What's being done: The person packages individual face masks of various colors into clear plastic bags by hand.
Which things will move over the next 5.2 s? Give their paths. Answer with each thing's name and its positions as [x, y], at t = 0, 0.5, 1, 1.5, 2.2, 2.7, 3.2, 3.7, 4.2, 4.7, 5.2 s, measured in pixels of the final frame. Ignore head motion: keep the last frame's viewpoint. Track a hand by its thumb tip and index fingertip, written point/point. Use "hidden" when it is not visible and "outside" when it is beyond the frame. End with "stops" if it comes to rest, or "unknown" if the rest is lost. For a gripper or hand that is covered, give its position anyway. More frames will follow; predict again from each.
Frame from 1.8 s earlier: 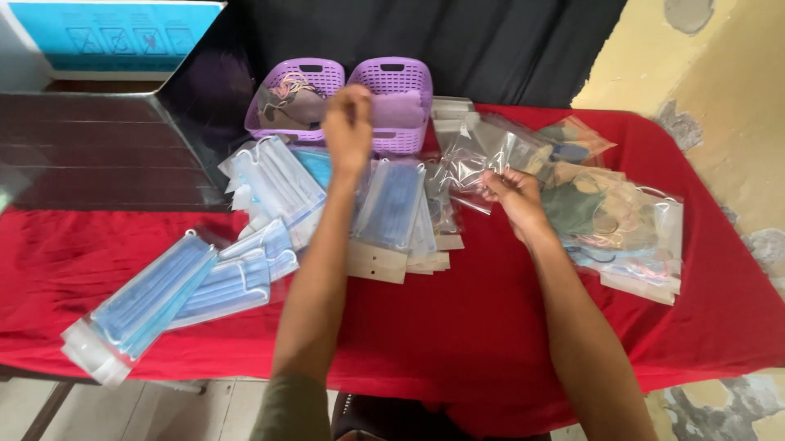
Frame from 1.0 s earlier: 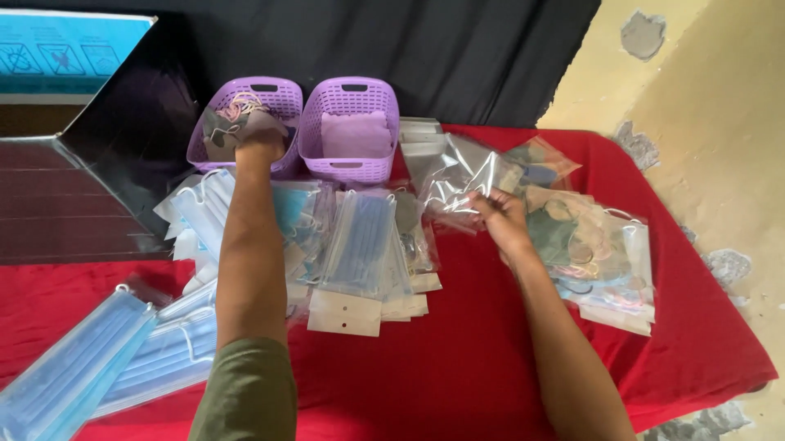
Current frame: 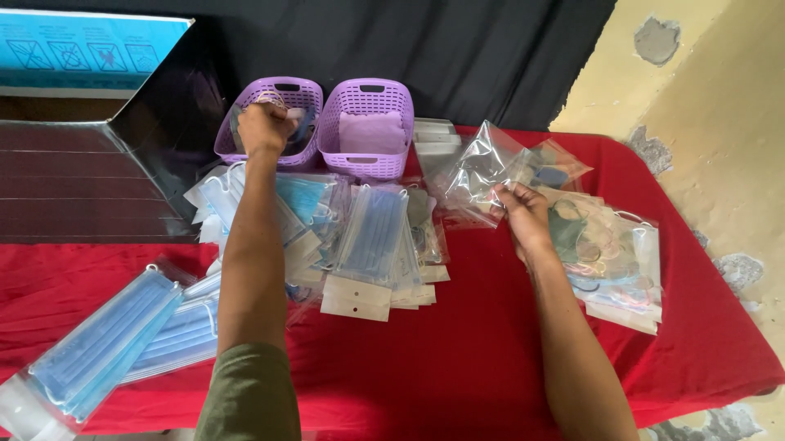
pink folded face mask: [292, 116] [352, 113] [442, 194] [453, 186] [438, 201] [440, 204] [434, 207] [435, 213] [433, 198] [434, 194] [431, 200]
clear plastic bag: [480, 174] [483, 172] [464, 182] [446, 185] [383, 158] [390, 161] [417, 189] [431, 201] [435, 192] [437, 190] [438, 186]
left hand: [290, 122]/[288, 110] [337, 95]/[333, 94] [435, 166]/[441, 162] [431, 195]/[430, 190] [383, 166]/[385, 167] [393, 170]/[397, 163] [411, 179]/[424, 178] [424, 202]/[421, 170] [418, 196]/[419, 165] [421, 196]/[423, 166] [392, 173]/[408, 167]
right hand: [497, 187]/[492, 189] [491, 187]/[487, 189] [462, 197]/[459, 198] [470, 190]/[467, 187] [456, 201]/[475, 171] [456, 202]/[477, 175] [453, 205]/[483, 165] [449, 209]/[470, 173] [447, 206]/[451, 198] [450, 199]/[460, 210] [453, 200]/[462, 202]

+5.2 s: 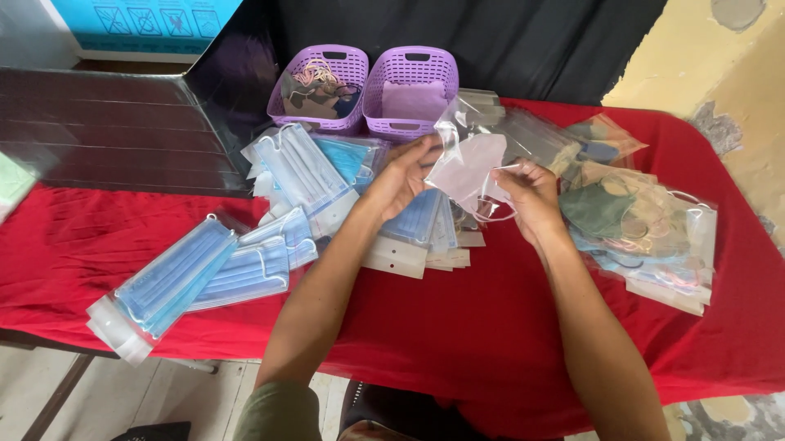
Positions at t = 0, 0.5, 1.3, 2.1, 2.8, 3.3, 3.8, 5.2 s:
pink folded face mask: [469, 168] [472, 170] [473, 167] [470, 171] [471, 167] [468, 166] [450, 155] [629, 130]
clear plastic bag: [476, 153] [476, 162] [479, 163] [477, 167] [479, 166] [478, 164] [462, 155] [634, 135]
left hand: [431, 138]/[447, 133] [451, 161]/[453, 148] [455, 162]/[464, 158] [466, 179]/[467, 161] [456, 160]/[464, 161] [457, 170]/[461, 166] [446, 153]/[447, 158] [443, 160]/[456, 153]
right hand: [491, 169]/[500, 172] [488, 171]/[496, 177] [481, 171]/[491, 184] [478, 175]/[494, 187] [481, 173]/[500, 186] [481, 173]/[495, 186] [507, 165]/[512, 150] [687, 145]/[671, 150]

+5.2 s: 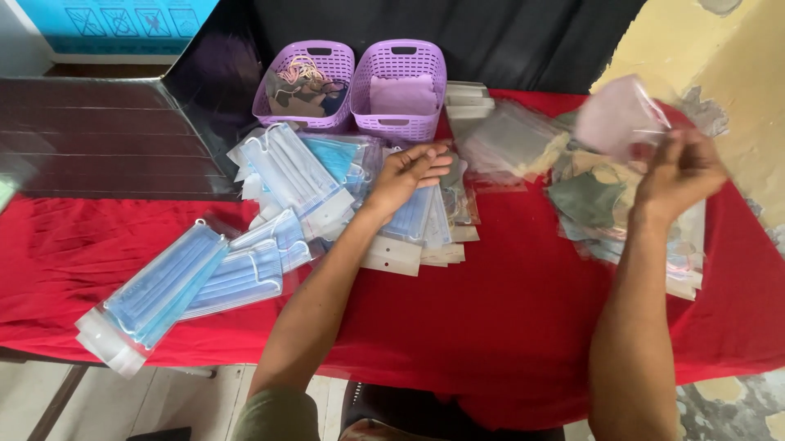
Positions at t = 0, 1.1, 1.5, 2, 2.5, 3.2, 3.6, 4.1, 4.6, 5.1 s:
pink folded face mask: [619, 118] [612, 159] [610, 172] stops
clear plastic bag: [626, 123] [622, 187] [616, 184] stops
clear plastic bag: [509, 141] [509, 141] [509, 141] [506, 138] [475, 168] [473, 177] [461, 166] [488, 146] [511, 129] [510, 120]
left hand: [435, 154]/[447, 147] [436, 188]/[436, 192] [438, 196]/[439, 195] [439, 192]/[442, 190] [455, 170]/[434, 122] [457, 169]/[458, 165] [459, 170]/[455, 161] [432, 135]/[434, 132] [324, 83]/[312, 85] [324, 104]/[306, 97]
right hand: [677, 131]/[662, 136] [581, 173]/[597, 154] [504, 171]/[516, 146] [523, 162]/[534, 131] [511, 160]/[500, 150] [486, 172]/[486, 151] [471, 178]/[472, 177] [481, 165]/[480, 169] [510, 148]/[502, 153] [500, 148]/[495, 156]

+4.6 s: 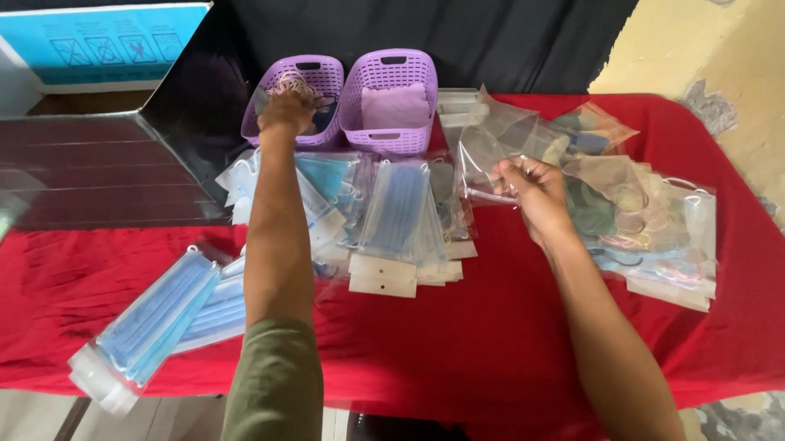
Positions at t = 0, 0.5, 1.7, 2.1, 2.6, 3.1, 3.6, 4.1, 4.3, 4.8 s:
clear plastic bag: [497, 147] [497, 143] [474, 146] [432, 151] [397, 140] [401, 138] [436, 168] [453, 170] [450, 164] [459, 166]
pale pinkish-white folded face mask: hidden hidden [469, 164] [473, 164] [475, 178] [463, 175] [455, 180] [460, 182] [457, 177] [453, 172]
left hand: [310, 99]/[299, 102] [310, 122]/[293, 114] [410, 141]/[413, 140] [428, 159]/[429, 157] [387, 145]/[389, 152] [407, 150]/[409, 157] [422, 160]/[435, 145] [442, 173]/[444, 144] [438, 175]/[437, 144] [440, 173]/[437, 146]
right hand: [501, 160]/[494, 166] [492, 161]/[486, 169] [475, 174]/[476, 172] [482, 175]/[481, 171] [495, 176]/[512, 141] [477, 174]/[504, 148] [474, 180]/[503, 144] [478, 175]/[496, 150] [473, 175]/[479, 155] [469, 177]/[475, 184]

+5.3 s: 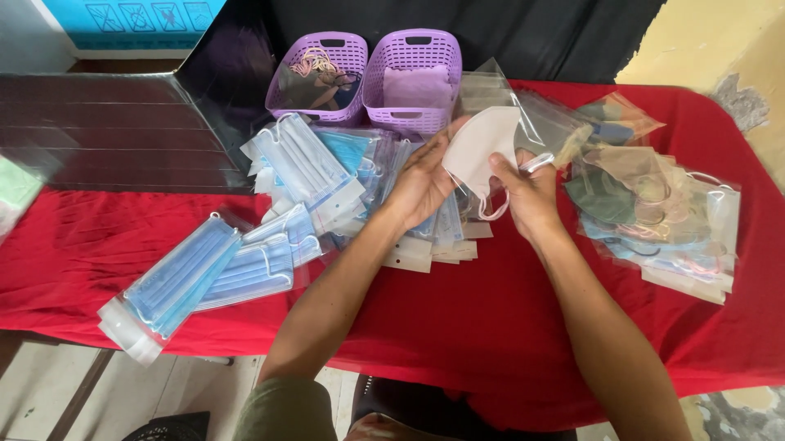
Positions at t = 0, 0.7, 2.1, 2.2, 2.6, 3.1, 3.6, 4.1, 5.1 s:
clear plastic bag: [494, 131] [494, 145] [499, 145] [499, 144] [478, 129] [468, 127] [469, 128] [476, 127] [482, 128]
pale pinkish-white folded face mask: [482, 148] [488, 150] [490, 147] [490, 146] [462, 127] [459, 125] [461, 127] [471, 132] [476, 129]
left hand: [448, 135]/[465, 117] [457, 149]/[470, 133] [468, 149]/[484, 149] [466, 149]/[483, 152] [437, 133]/[451, 131] [433, 133]/[448, 131] [436, 131]/[450, 133] [445, 140]/[460, 138] [472, 151]/[481, 142]
right hand: [489, 159]/[494, 163] [485, 156]/[490, 154] [491, 152]/[494, 145] [491, 154]/[494, 147] [499, 156]/[531, 150] [497, 165]/[494, 130] [497, 171]/[490, 136] [491, 177]/[482, 141] [496, 168]/[493, 134]

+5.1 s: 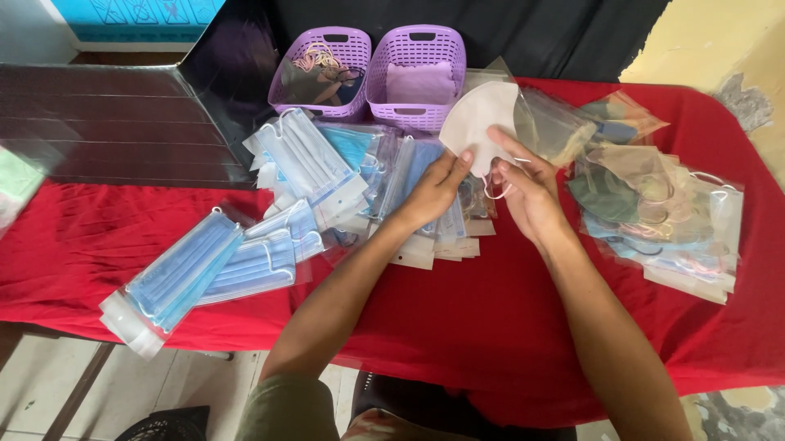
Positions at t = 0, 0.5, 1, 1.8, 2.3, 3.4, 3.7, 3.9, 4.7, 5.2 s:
clear plastic bag: [486, 125] [492, 135] [468, 143] [463, 136] [464, 142] [465, 146] [449, 136] [466, 150] [629, 185] [634, 181]
pale pinkish-white folded face mask: [480, 125] [487, 130] [464, 144] [456, 136] [455, 144] [456, 147] [444, 136] [459, 152] [627, 170] [635, 168]
left hand: [476, 148]/[485, 138] [453, 176]/[458, 137] [448, 134]/[455, 138] [441, 124]/[448, 119] [451, 140]/[448, 140] [460, 144]/[457, 149] [441, 129]/[436, 136] [456, 149]/[451, 153] [445, 148]/[456, 136] [457, 175]/[468, 166]
right hand: [499, 165]/[497, 131] [518, 144]/[506, 131] [493, 159]/[482, 152] [519, 147]/[531, 117] [514, 148]/[513, 137] [486, 169]/[478, 165] [503, 156]/[536, 115] [496, 160]/[511, 127] [610, 208]/[617, 202] [597, 169]/[614, 150]

